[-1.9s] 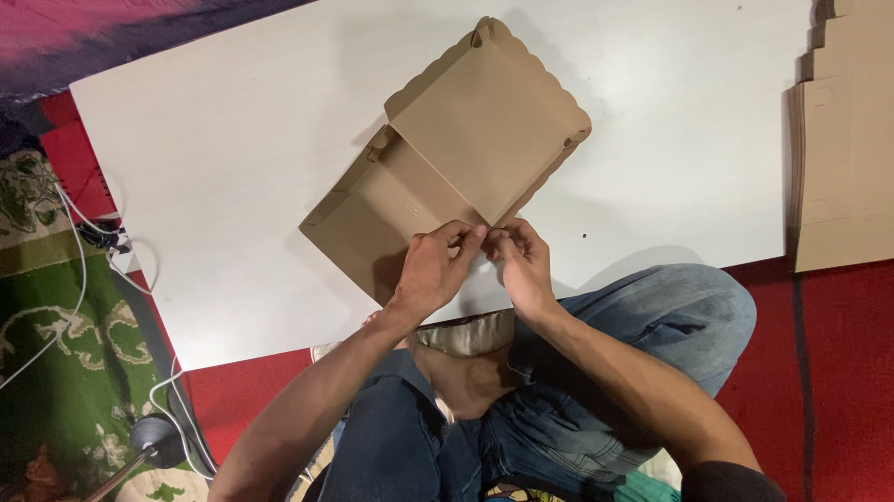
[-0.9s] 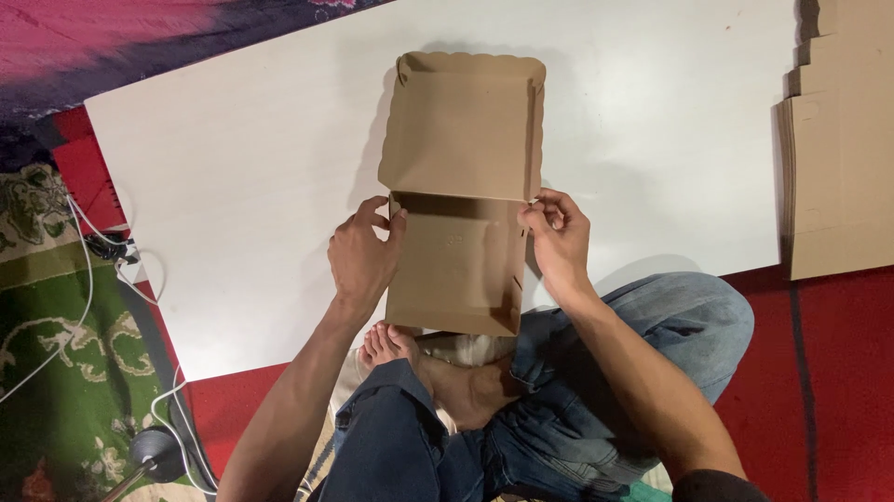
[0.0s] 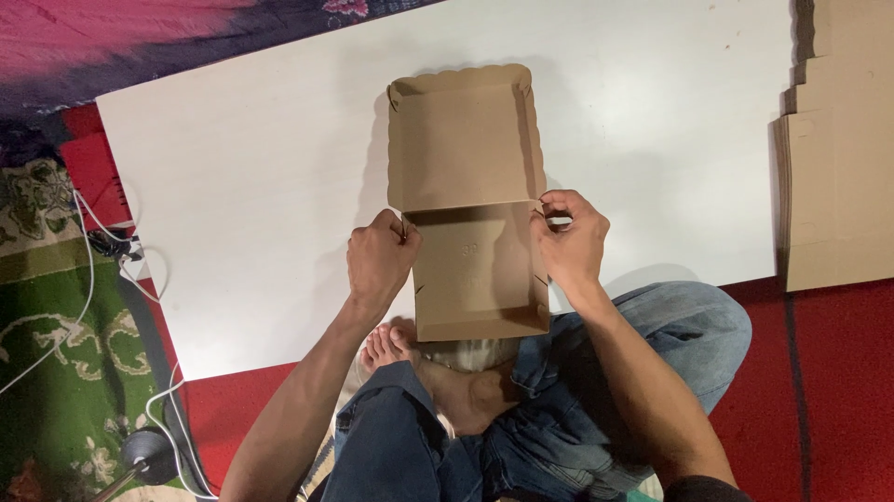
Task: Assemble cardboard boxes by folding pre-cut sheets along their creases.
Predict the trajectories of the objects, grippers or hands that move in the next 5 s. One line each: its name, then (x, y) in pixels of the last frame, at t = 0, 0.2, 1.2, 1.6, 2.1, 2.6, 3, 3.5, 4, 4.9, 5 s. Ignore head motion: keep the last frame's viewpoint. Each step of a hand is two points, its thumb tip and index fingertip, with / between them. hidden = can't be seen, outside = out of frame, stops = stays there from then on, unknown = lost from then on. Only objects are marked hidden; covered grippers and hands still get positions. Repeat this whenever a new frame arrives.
brown cardboard box with scalloped lid: (468, 205) (469, 200) (469, 194) (475, 196) (476, 235) (477, 246) (481, 249) (481, 251) (478, 258) (470, 248) (469, 247)
left hand: (406, 234)/(403, 244) (414, 228)/(401, 237) (390, 187)/(401, 158) (390, 191)/(400, 174) (395, 213)/(400, 206) (391, 228)/(394, 203) (370, 235)/(393, 212) (386, 230)/(393, 216) (408, 248)/(393, 219) (408, 240)/(386, 202) (406, 238)/(383, 202)
right hand: (535, 217)/(542, 203) (532, 208)/(545, 192) (542, 190)/(554, 173) (544, 184)/(557, 162) (547, 195)/(557, 178) (549, 207)/(550, 198) (545, 218)/(556, 203) (565, 219)/(559, 213) (542, 238)/(549, 217) (530, 236)/(542, 212) (530, 238)/(544, 212)

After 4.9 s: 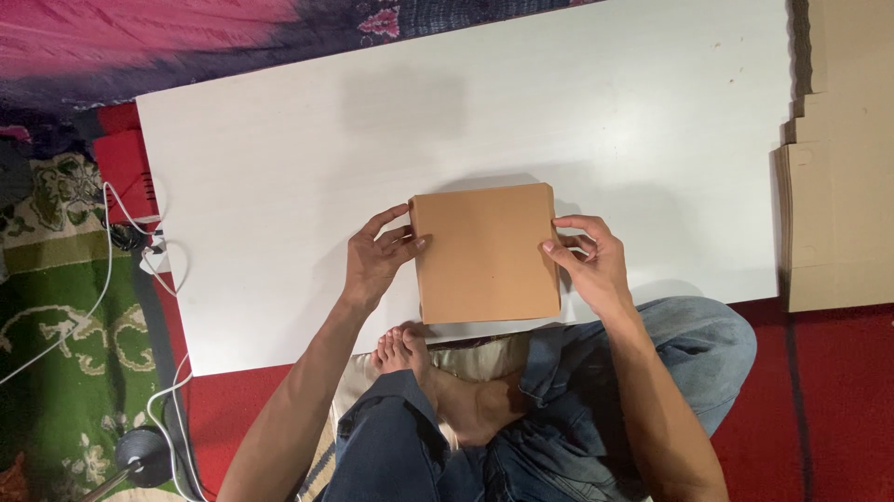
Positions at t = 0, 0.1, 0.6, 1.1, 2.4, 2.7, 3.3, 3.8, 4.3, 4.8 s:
brown cardboard box with scalloped lid: (486, 254) (485, 253) (484, 252) (484, 252) (491, 220) (490, 217) (494, 210) (464, 213) (344, 201) (248, 168)
left hand: (428, 243)/(408, 207) (426, 240)/(405, 207) (438, 286)/(411, 264) (446, 303)/(426, 298) (447, 274)/(426, 266) (448, 271)/(425, 262) (450, 266)/(417, 244) (410, 272)/(397, 258) (289, 267)/(291, 264) (203, 241)/(206, 237)
right hand: (544, 246)/(556, 223) (544, 247)/(558, 224) (543, 265)/(564, 244) (549, 294)/(562, 275) (549, 271)/(566, 250) (548, 268)/(562, 250) (555, 256)/(566, 241) (520, 277)/(531, 246) (406, 263)/(419, 231) (322, 222)/(328, 193)

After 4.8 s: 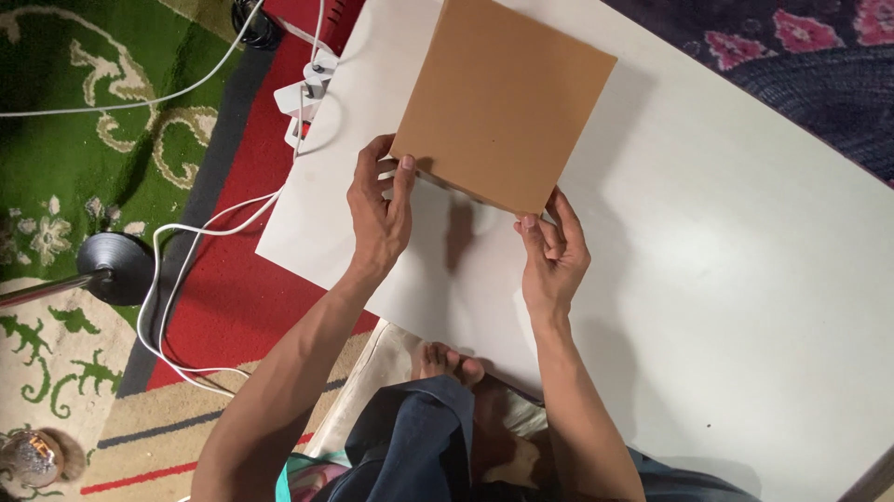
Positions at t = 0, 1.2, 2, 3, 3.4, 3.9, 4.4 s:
brown cardboard box with scalloped lid: (503, 105) (458, 11) (455, 11) outside stops
left hand: (408, 155)/(397, 140) (389, 107)/(331, 47) (386, 106)/(346, 60) (390, 110)/(341, 51) (390, 119)/(347, 62) (425, 201)/(429, 168) (445, 257)/(440, 215)
right hand: (531, 221)/(553, 193) (466, 155)/(513, 96) (473, 158)/(499, 121) (466, 146)/(493, 104) (463, 145)/(495, 100) (466, 207)/(477, 180) (476, 270)/(484, 239)

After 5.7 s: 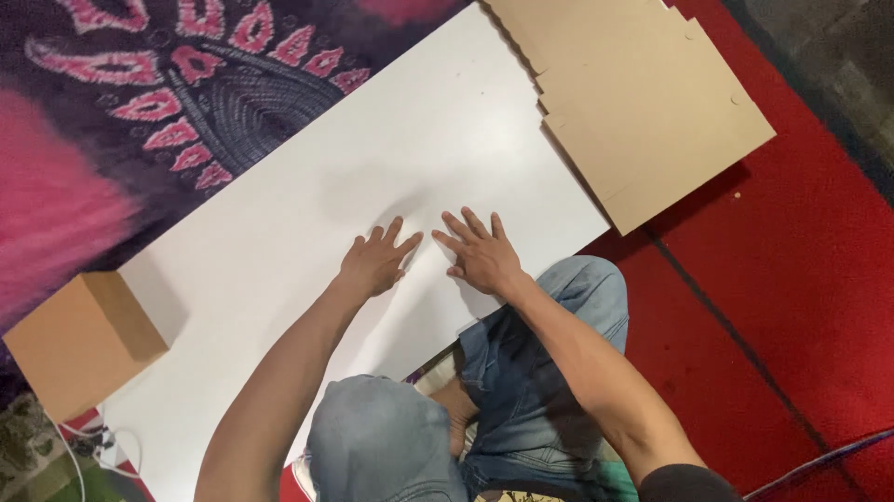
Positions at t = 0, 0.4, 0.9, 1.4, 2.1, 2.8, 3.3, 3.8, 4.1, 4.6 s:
flat pre-cut cardboard sheet: (636, 95) (636, 95) (636, 95) (636, 95) (642, 74) (635, 78) stops
left hand: (403, 271)/(419, 236) (499, 224)/(512, 186) (637, 248)/(644, 203) (623, 233)/(634, 202) (634, 221)/(642, 195) (639, 229)/(640, 192) (640, 230)/(638, 194) (641, 227)/(634, 197) stops
right hand: (449, 269)/(434, 234) (520, 236)/(525, 212) (659, 213)/(679, 206) (636, 215)/(671, 208) (648, 209)/(676, 198) (658, 223)/(671, 208) (645, 225)/(661, 214) (642, 229)/(657, 220) (644, 229)/(650, 221) (642, 218)/(635, 222)

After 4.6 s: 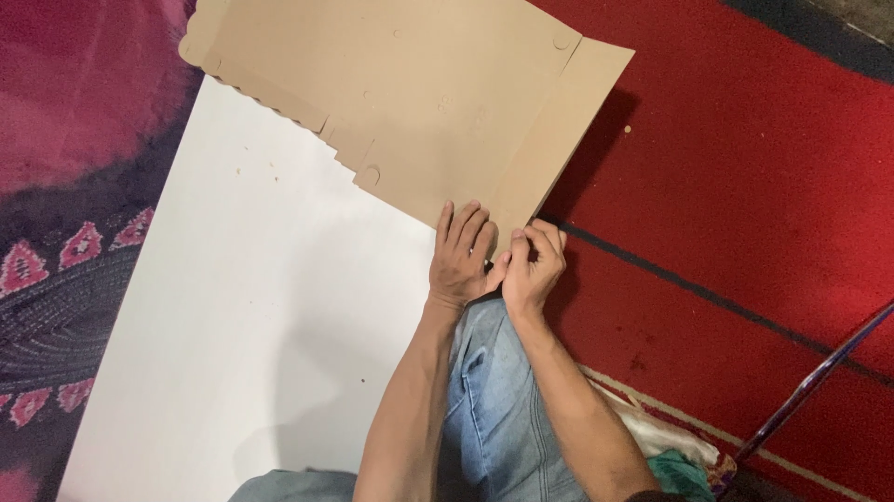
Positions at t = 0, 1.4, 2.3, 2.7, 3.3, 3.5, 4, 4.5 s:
flat pre-cut cardboard sheet: (416, 86) (384, 175) (317, 316) (282, 383) (237, 433) (229, 440) (226, 447) (230, 432)
left hand: (509, 251)/(495, 223) (369, 311)/(367, 288) (299, 452)/(279, 446) outside outside outside outside outside
right hand: (518, 230)/(515, 235) (486, 284)/(485, 278) (321, 497)/outside (315, 483)/(311, 480) outside/(254, 496) outside outside outside

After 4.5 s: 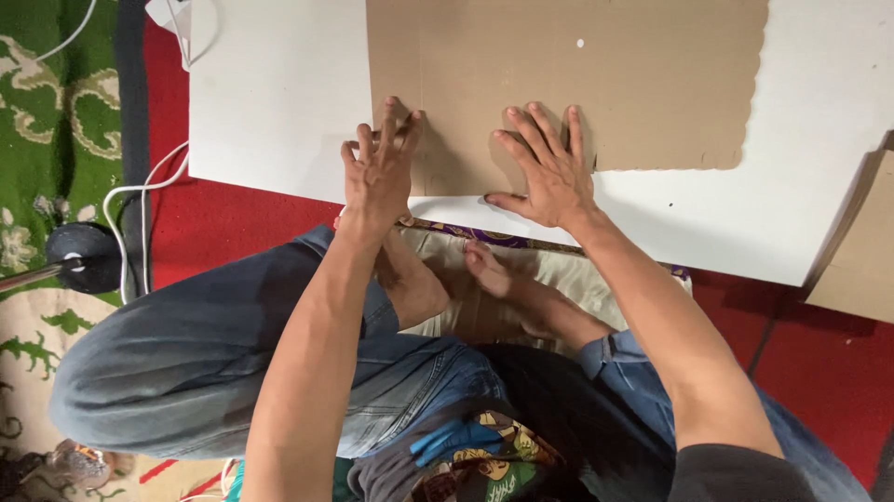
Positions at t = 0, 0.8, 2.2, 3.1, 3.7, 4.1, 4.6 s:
flat pre-cut cardboard sheet: (566, 70) (597, 2) (584, 15) (572, 19) outside outside (566, 14)
left hand: (387, 176)/(417, 121) (468, 34)/(449, 26) (482, 198)/(438, 154) (445, 171)/(433, 152) (433, 160)/(425, 134) (434, 164)/(425, 133) (437, 167)/(417, 128)
right hand: (484, 198)/(494, 132) (523, 132)/(514, 58) (467, 183)/(447, 146) (457, 171)/(455, 149) (458, 143)/(460, 143) (467, 139)/(465, 137) (454, 143)/(465, 134)

